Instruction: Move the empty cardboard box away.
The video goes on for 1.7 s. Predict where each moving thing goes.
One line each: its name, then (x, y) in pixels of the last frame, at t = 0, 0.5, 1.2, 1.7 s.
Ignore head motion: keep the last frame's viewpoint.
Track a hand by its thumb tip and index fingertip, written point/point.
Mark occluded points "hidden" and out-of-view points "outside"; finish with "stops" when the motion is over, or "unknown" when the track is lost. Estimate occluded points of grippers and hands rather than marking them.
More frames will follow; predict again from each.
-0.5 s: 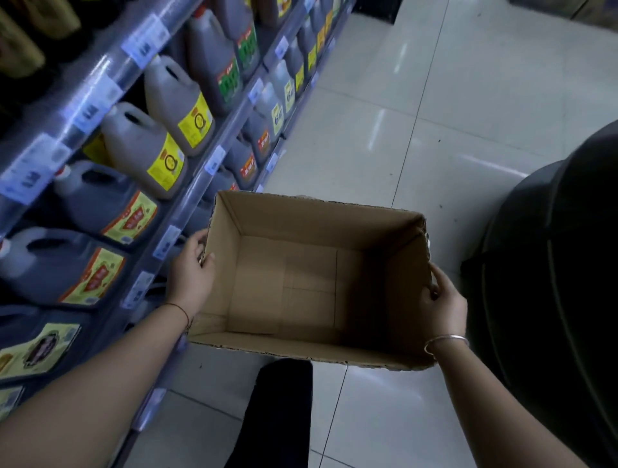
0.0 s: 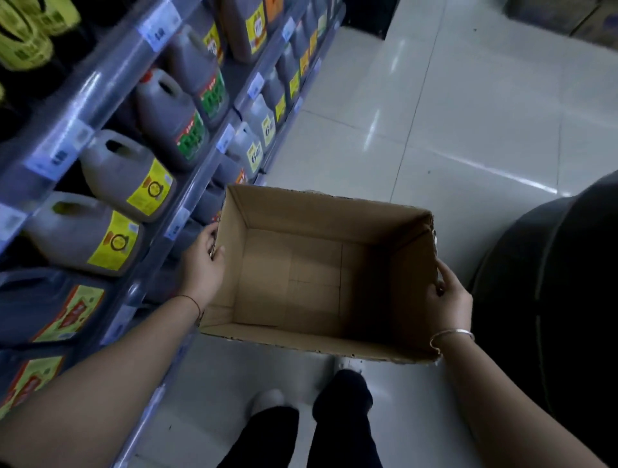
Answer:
empty brown cardboard box: (323, 274) (340, 208) (325, 210) (323, 214)
left hand: (222, 248)/(218, 224) (264, 200)/(259, 184) (271, 206)/(265, 195) (275, 214)/(266, 202)
right hand: (435, 287)/(434, 261) (418, 203)/(415, 187) (381, 203)/(377, 191) (374, 207)/(372, 196)

